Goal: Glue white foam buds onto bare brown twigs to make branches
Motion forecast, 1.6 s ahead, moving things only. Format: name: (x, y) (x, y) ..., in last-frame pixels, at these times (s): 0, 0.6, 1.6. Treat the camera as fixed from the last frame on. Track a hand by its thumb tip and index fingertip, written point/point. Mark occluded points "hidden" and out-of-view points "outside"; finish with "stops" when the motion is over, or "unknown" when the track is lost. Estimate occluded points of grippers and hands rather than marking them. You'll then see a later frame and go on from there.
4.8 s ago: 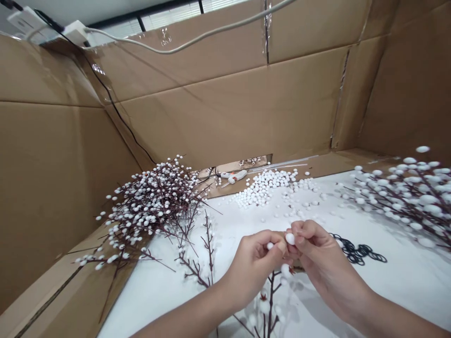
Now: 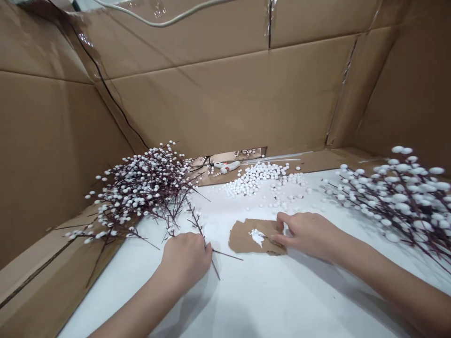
bare brown twig: (202, 236) (192, 214) (240, 207)
cardboard scrap with white glue: (257, 237) (256, 236) (245, 236)
left hand: (206, 243)/(198, 255) (183, 228)/(181, 242) (220, 235)/(225, 250)
right hand: (273, 234)/(283, 236) (270, 231)/(287, 238) (256, 223)/(271, 239)

